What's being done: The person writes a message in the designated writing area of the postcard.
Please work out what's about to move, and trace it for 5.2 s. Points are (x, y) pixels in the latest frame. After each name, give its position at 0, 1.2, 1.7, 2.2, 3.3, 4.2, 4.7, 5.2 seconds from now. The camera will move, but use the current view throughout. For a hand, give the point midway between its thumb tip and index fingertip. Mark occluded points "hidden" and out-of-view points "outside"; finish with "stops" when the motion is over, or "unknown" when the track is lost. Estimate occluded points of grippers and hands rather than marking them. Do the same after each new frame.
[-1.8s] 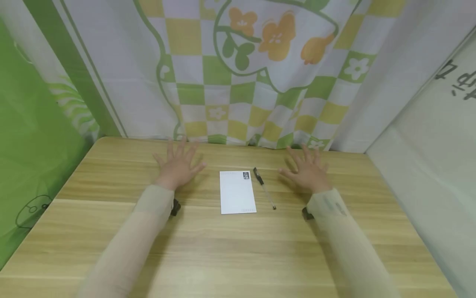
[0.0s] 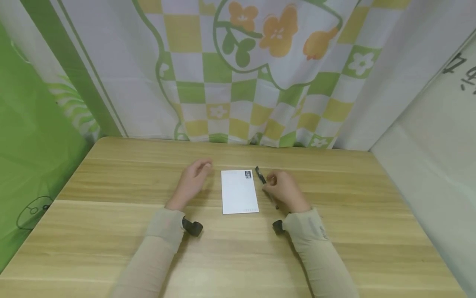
clear pen with black grip: (268, 189) (267, 187) (262, 185) (257, 186) (248, 193) (245, 190) (246, 184) (251, 178)
pen cap with black clip: (258, 171) (257, 173) (249, 172) (240, 172) (231, 180) (227, 178) (226, 173) (229, 174)
left hand: (215, 162) (226, 175) (228, 176) (230, 177) (231, 176) (227, 174) stops
right hand: (268, 183) (270, 184) (265, 185) (257, 186) (248, 191) (249, 185) (247, 183) (245, 178)

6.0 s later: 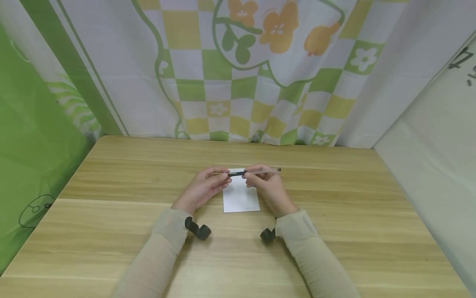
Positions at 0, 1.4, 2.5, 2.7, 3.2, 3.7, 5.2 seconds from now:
pen cap with black clip: (232, 175) (232, 174) (225, 171) (220, 169) (210, 166) (204, 166) (195, 170)
left hand: (232, 174) (230, 175) (224, 171) (220, 169) (209, 165) (204, 165) (197, 171)
right hand: (247, 172) (249, 172) (255, 169) stops

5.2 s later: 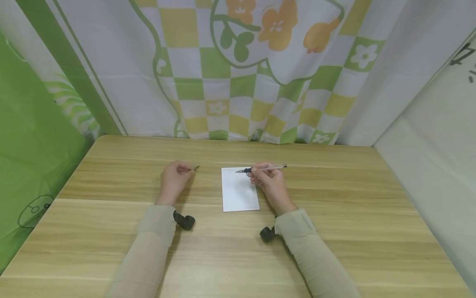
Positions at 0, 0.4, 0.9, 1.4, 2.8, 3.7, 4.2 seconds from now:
left hand: (196, 170) (196, 171) (195, 171) (196, 168) (221, 176) (227, 182) (227, 184)

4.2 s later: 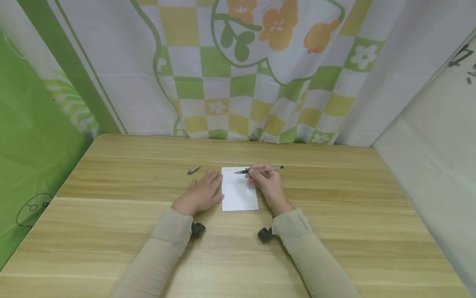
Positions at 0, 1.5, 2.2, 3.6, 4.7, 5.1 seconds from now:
clear pen with black grip: (259, 170) (247, 163) (245, 166) stops
right hand: (253, 170) (241, 163) (240, 166) stops

